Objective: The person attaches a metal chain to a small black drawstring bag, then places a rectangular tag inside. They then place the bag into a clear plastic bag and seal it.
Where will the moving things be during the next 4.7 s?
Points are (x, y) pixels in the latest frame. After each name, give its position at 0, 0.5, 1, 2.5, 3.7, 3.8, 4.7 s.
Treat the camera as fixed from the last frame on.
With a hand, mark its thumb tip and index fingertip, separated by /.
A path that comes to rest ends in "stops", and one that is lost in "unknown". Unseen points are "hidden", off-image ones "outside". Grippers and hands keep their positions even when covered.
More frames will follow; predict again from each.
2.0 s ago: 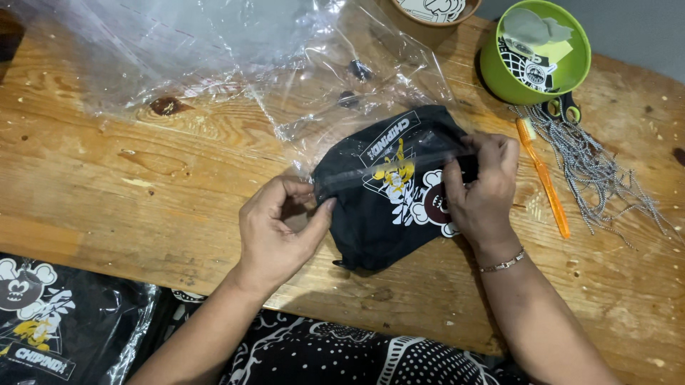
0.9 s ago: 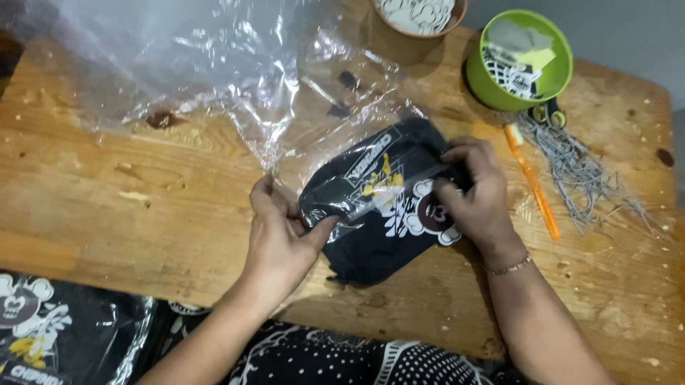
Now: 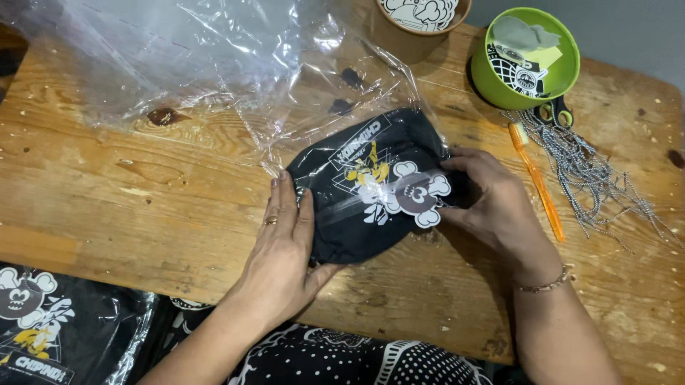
black printed pouch with hang tag: (369, 184) (358, 171) (362, 171) (362, 168) stops
left hand: (339, 266)/(307, 191) (318, 249)/(308, 211) (381, 252)/(353, 167) (368, 221)/(361, 177) (374, 207)/(367, 203) (374, 207)/(367, 204) (369, 229)/(361, 219)
right hand: (430, 213)/(442, 164) (421, 197)/(440, 183) (428, 235)/(429, 200) (445, 216)/(439, 178) (413, 235)/(429, 195) (422, 224)/(435, 192) (401, 200)/(425, 150)

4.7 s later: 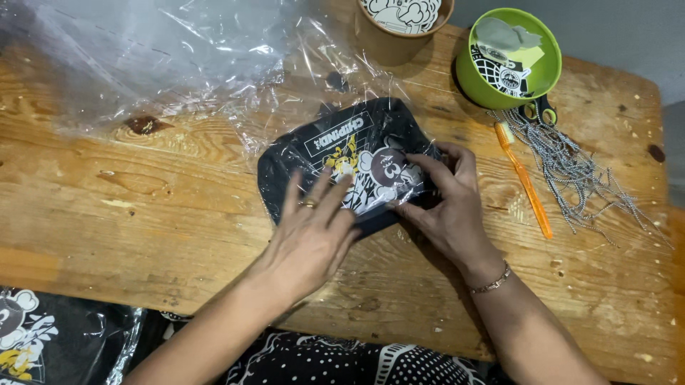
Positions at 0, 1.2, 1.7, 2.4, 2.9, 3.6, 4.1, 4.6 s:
black printed pouch with hang tag: (349, 169) (353, 166) (352, 165) (354, 159) (355, 158) (361, 161) (350, 160) (347, 165)
clear plastic bag: (334, 128) (339, 121) (341, 118) (343, 114) (343, 114) (347, 119) (337, 123) (320, 137)
left hand: (358, 235)/(349, 224) (283, 212)/(285, 215) (277, 228)/(287, 217) (293, 215)/(288, 202) (298, 211)/(281, 222) (308, 231)/(295, 234) (303, 234)/(300, 233) (325, 278)/(315, 283)
right hand: (389, 204)/(412, 153) (391, 203)/(428, 175) (392, 199)/(429, 173) (403, 230)/(422, 168) (399, 202)/(428, 171) (395, 198)/(435, 174) (392, 212)/(422, 177) (404, 226)/(431, 149)

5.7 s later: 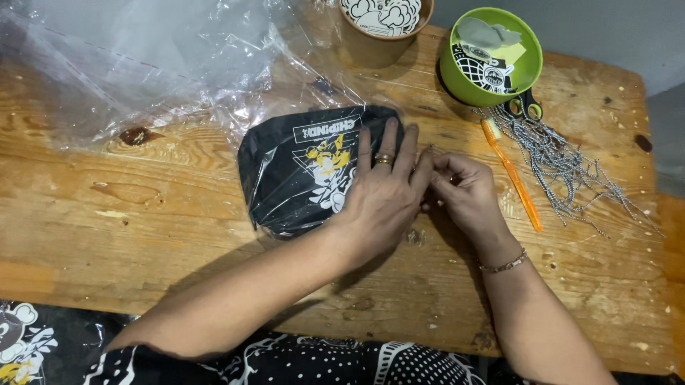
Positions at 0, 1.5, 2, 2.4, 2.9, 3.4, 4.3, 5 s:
black printed pouch with hang tag: (327, 169) (301, 143) (316, 156) (317, 155) (318, 153) (315, 156) (324, 159) (323, 159)
clear plastic bag: (310, 139) (300, 124) (312, 134) (313, 136) (314, 137) (311, 138) (321, 147) (319, 148)
left hand: (409, 210)/(426, 152) (381, 164)/(386, 148) (360, 215)/(359, 207) (376, 216)/(376, 215) (370, 217)/(365, 213) (367, 198)/(368, 206) (379, 276)/(354, 188) (295, 249)/(290, 230)
right hand: (414, 172)/(417, 168) (404, 190)/(408, 190) (428, 209)/(432, 187) (394, 198)/(392, 165) (390, 204)/(408, 167) (363, 260)/(356, 246) (341, 226)/(334, 201) (331, 230)/(316, 209)

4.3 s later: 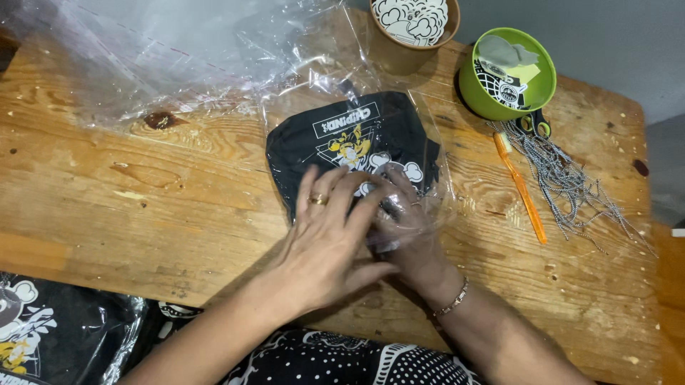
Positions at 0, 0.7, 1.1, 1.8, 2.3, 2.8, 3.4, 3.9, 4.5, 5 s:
black printed pouch with hang tag: (351, 156) (347, 157) (339, 147) (332, 141) (332, 134) (337, 139) (347, 153) (347, 154) (373, 155) (377, 177)
clear plastic bag: (349, 144) (344, 146) (335, 139) (329, 132) (331, 125) (336, 132) (353, 163) (351, 162) (374, 175) (375, 174)
left hand: (397, 273)/(384, 185) (312, 243)/(308, 224) (279, 261)/(325, 230) (444, 221)/(448, 174) (426, 178)/(429, 174) (438, 174)/(425, 141) (396, 230)/(384, 190) (337, 233)/(270, 164) (316, 206)/(251, 132) (324, 247)/(331, 212)
right hand: (358, 224)/(354, 198) (349, 227)/(337, 205) (322, 212)/(322, 198) (393, 227)/(408, 186) (415, 211)/(423, 182) (414, 232)/(415, 212) (454, 271)/(442, 256) (438, 189)/(433, 184) (488, 173)/(488, 163) (478, 216)/(477, 189)

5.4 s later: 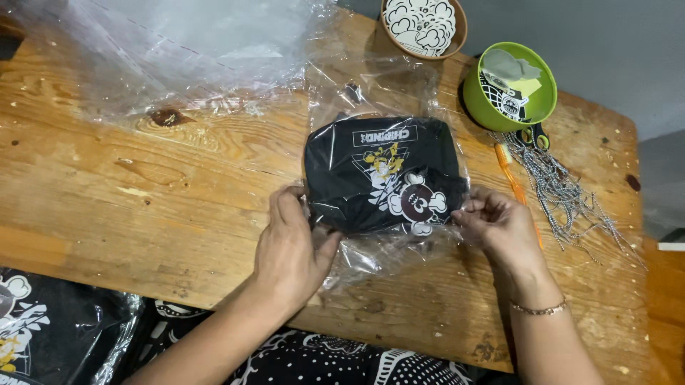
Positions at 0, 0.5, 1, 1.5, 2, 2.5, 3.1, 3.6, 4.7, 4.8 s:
black printed pouch with hang tag: (384, 174) (379, 177) (375, 177) (377, 180) (375, 174) (376, 167) (371, 170) (365, 163) (367, 151) (368, 151)
clear plastic bag: (383, 169) (378, 170) (375, 173) (380, 182) (378, 182) (378, 178) (375, 187) (372, 190) (369, 181) (370, 175)
left hand: (336, 239)/(302, 191) (352, 234)/(349, 218) (356, 237)/(351, 228) (376, 245)/(371, 219) (385, 234)/(375, 215) (377, 238)/(370, 212) (375, 219)/(367, 223) (354, 244)/(364, 245) (311, 204)/(317, 141) (313, 200)/(317, 141)
right hand: (455, 215)/(465, 196) (454, 211)/(459, 193) (455, 214)/(459, 193) (467, 210)/(459, 207) (440, 211)/(454, 226) (422, 233)/(461, 180) (428, 229)/(451, 201) (424, 229)/(450, 170) (424, 216)/(444, 155) (422, 213)/(441, 162)

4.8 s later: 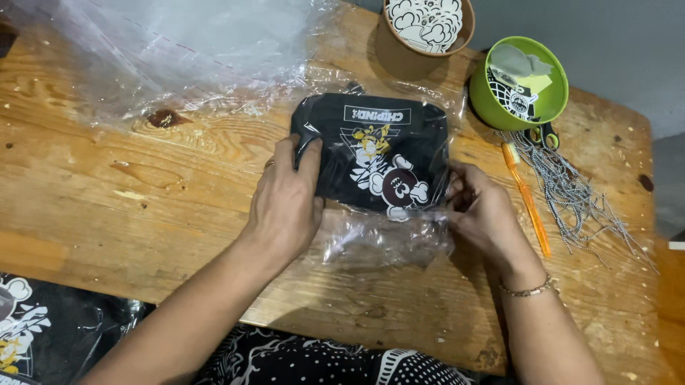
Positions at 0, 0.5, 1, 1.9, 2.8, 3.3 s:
black printed pouch with hang tag: (370, 153) (373, 146) (375, 142) (376, 133) (379, 133) (383, 133)
left hand: (314, 203)/(317, 143) (335, 201)/(320, 161) (331, 186)/(306, 171) (331, 186)/(307, 167) (325, 234)/(300, 176) (384, 204)/(377, 138)
right hand: (426, 216)/(446, 164) (419, 218)/(450, 159) (415, 211)/(452, 155) (423, 197)/(460, 161) (462, 224)/(472, 153) (401, 214)/(398, 177)

